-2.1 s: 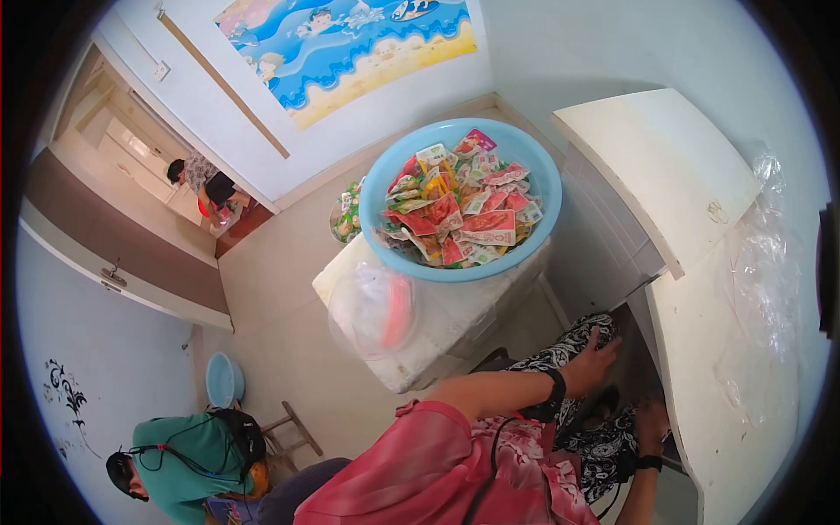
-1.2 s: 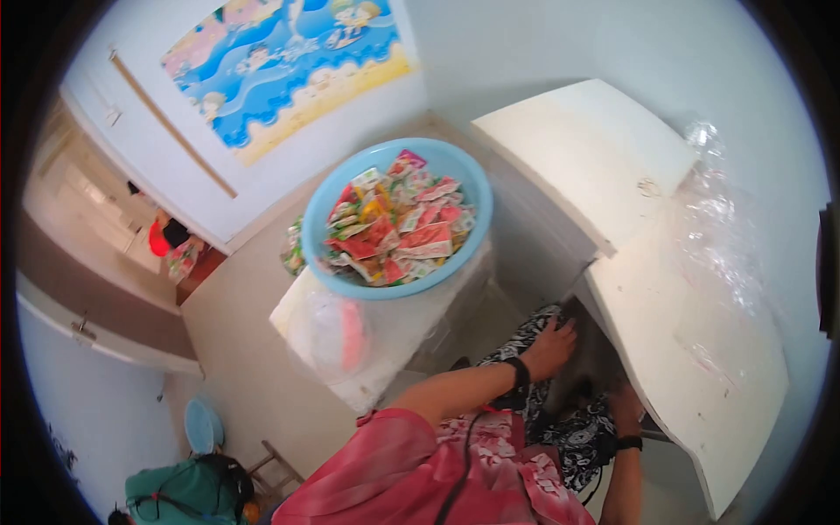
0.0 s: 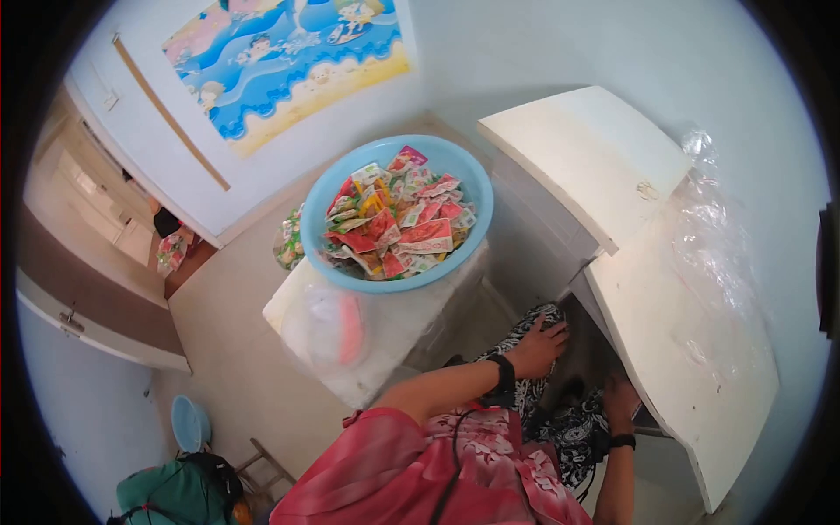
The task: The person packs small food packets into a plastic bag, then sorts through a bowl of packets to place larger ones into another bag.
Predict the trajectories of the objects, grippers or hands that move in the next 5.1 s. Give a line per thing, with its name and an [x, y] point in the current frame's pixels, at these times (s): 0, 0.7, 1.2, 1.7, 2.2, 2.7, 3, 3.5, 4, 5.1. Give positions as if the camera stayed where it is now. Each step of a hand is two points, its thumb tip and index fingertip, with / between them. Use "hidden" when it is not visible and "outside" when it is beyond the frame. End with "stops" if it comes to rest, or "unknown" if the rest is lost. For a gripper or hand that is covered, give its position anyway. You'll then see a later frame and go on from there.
green snack packet: hidden hidden hidden hidden hidden hidden [355, 206] [341, 197] [306, 183] [407, 238]
left hand: [550, 363]/[559, 350] [551, 382]/[553, 376] [552, 356]/[554, 352] [476, 276]/[479, 269] [424, 257]/[423, 251] [354, 238]/[336, 187] [353, 220]/[341, 191] [338, 211]/[331, 204] [308, 191]/[305, 189] [381, 232]/[384, 230]
right hand: [607, 382]/[611, 377] [588, 412]/[593, 407] [599, 400]/[603, 390] stops

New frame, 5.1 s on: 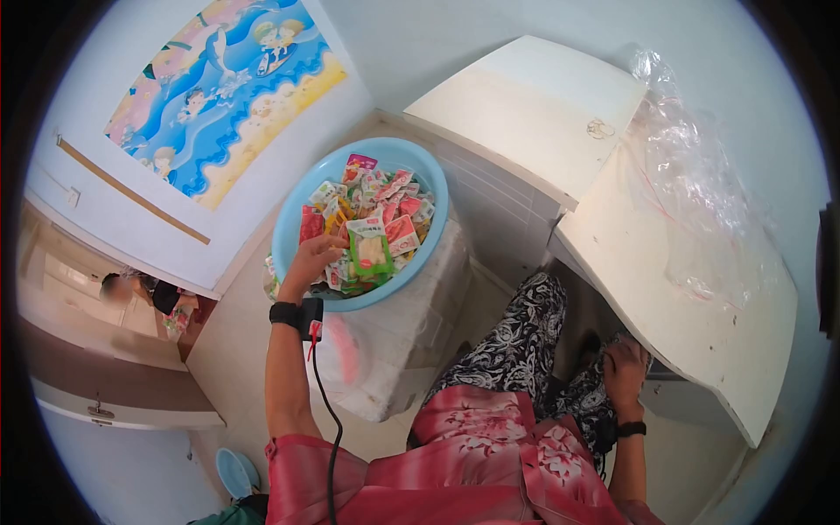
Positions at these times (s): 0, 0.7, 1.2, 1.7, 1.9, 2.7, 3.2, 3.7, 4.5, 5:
green snack packet: [369, 248] [382, 237] [390, 157] [545, 121] stops
left hand: [341, 251]/[344, 247] [379, 238]/[352, 211] [368, 149]/[367, 129] [466, 122]/[453, 100] [370, 158]/[361, 143] [364, 239]/[371, 225] [337, 231]/[335, 211] [412, 247]/[411, 204] [326, 217]/[317, 217] [307, 213]/[306, 223]

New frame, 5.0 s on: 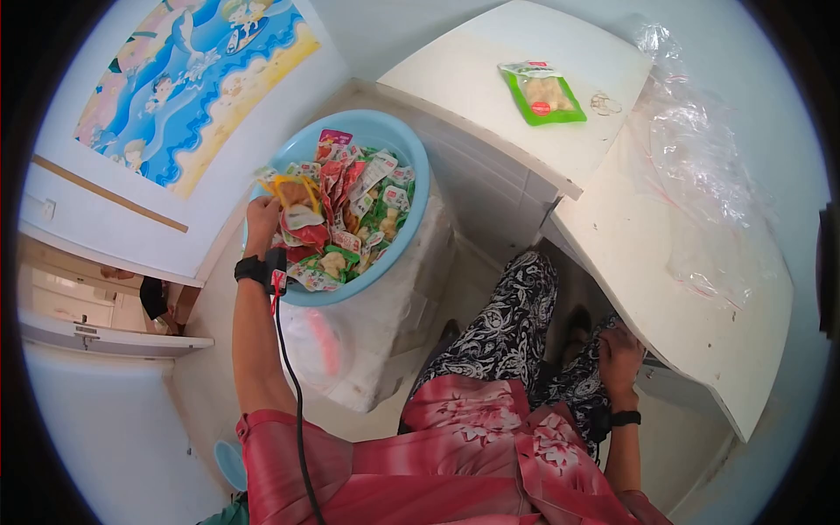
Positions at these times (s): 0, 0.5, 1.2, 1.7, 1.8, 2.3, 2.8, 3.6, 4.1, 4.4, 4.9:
bunch of yellow snack packets: hidden hidden hidden [347, 248] [338, 246] [338, 246] [338, 246] [321, 231] [298, 237] [270, 190] [303, 179]
left hand: [279, 198]/[278, 208] [271, 248]/[253, 244] [335, 210]/[335, 194] [341, 204]/[332, 184] [310, 230]/[300, 210] [297, 260]/[300, 252] [270, 232]/[274, 227] [331, 255]/[309, 223] [289, 240]/[290, 233] [258, 188]/[264, 186] [298, 182]/[293, 175]

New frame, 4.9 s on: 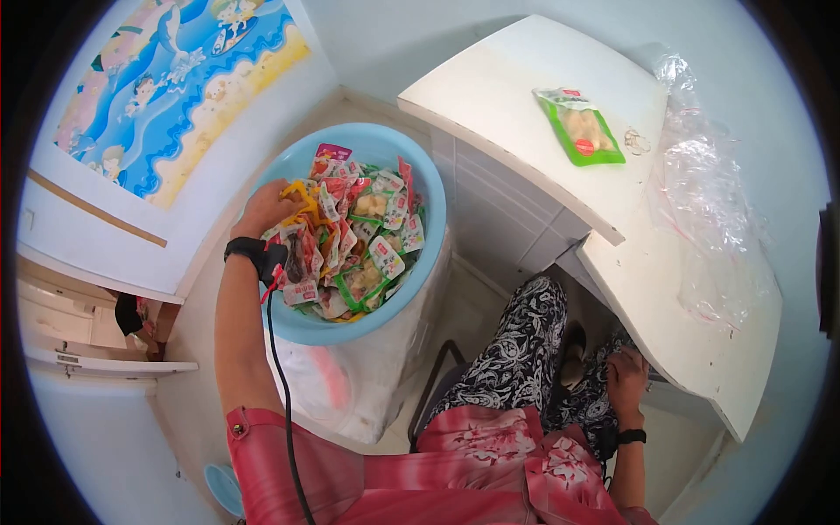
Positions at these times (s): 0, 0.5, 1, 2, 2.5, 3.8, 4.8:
bunch of yellow snack packets: [299, 199] [306, 210] [260, 230] [600, 113] [606, 107] stops
pair of yellow snack packets: hidden hidden hidden hidden hidden [316, 210] [324, 238]
left hand: [295, 203]/[288, 194] [302, 228]/[298, 212] [254, 221]/[256, 210] [608, 80]/[589, 85] [287, 153]/[286, 152] [308, 220]/[308, 192] [318, 226]/[317, 226]

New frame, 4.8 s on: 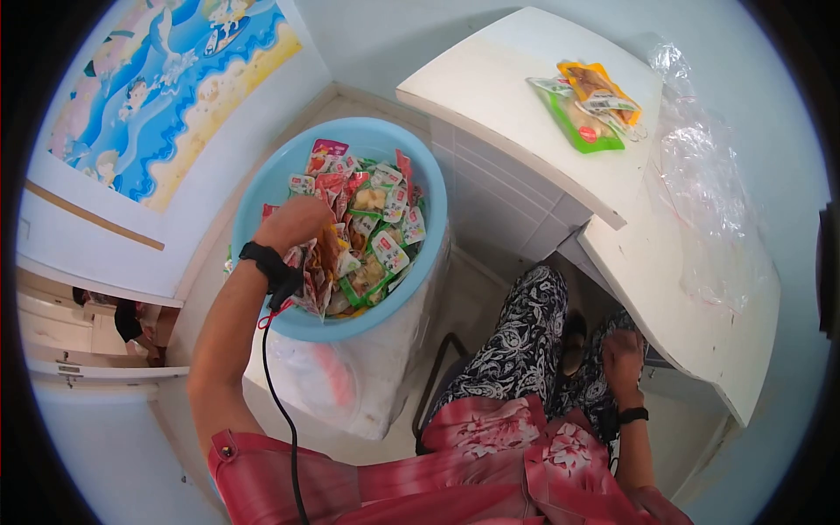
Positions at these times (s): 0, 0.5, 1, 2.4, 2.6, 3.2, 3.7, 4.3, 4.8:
pair of yellow snack packets: [323, 234] [304, 154] [564, 42] [553, 69] stops
yellow snack packet: hidden hidden hidden hidden hidden [303, 253] [295, 269] [407, 90] [520, 92]
left hand: [317, 221]/[316, 221] [270, 165]/[280, 169] [513, 15]/[520, 24] [292, 250]/[279, 239] [305, 253]/[291, 237] [299, 253]/[297, 217] [277, 280]/[274, 271] [358, 99]/[361, 109] [388, 88]/[386, 104]

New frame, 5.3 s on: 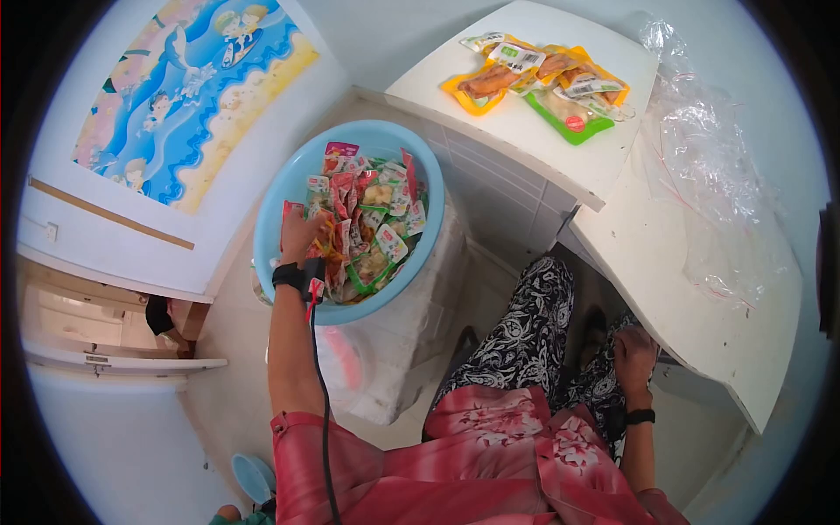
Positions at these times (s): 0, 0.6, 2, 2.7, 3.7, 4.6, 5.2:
wide yellow snack packet: [323, 239] [329, 246] [537, 58] [546, 68] stops
left hand: [322, 218]/[310, 216] [340, 229]/[334, 240] [509, 28]/[496, 8] [399, 225]/[385, 193] [321, 217]/[319, 212] [370, 267]/[383, 225] [362, 245]/[365, 222]

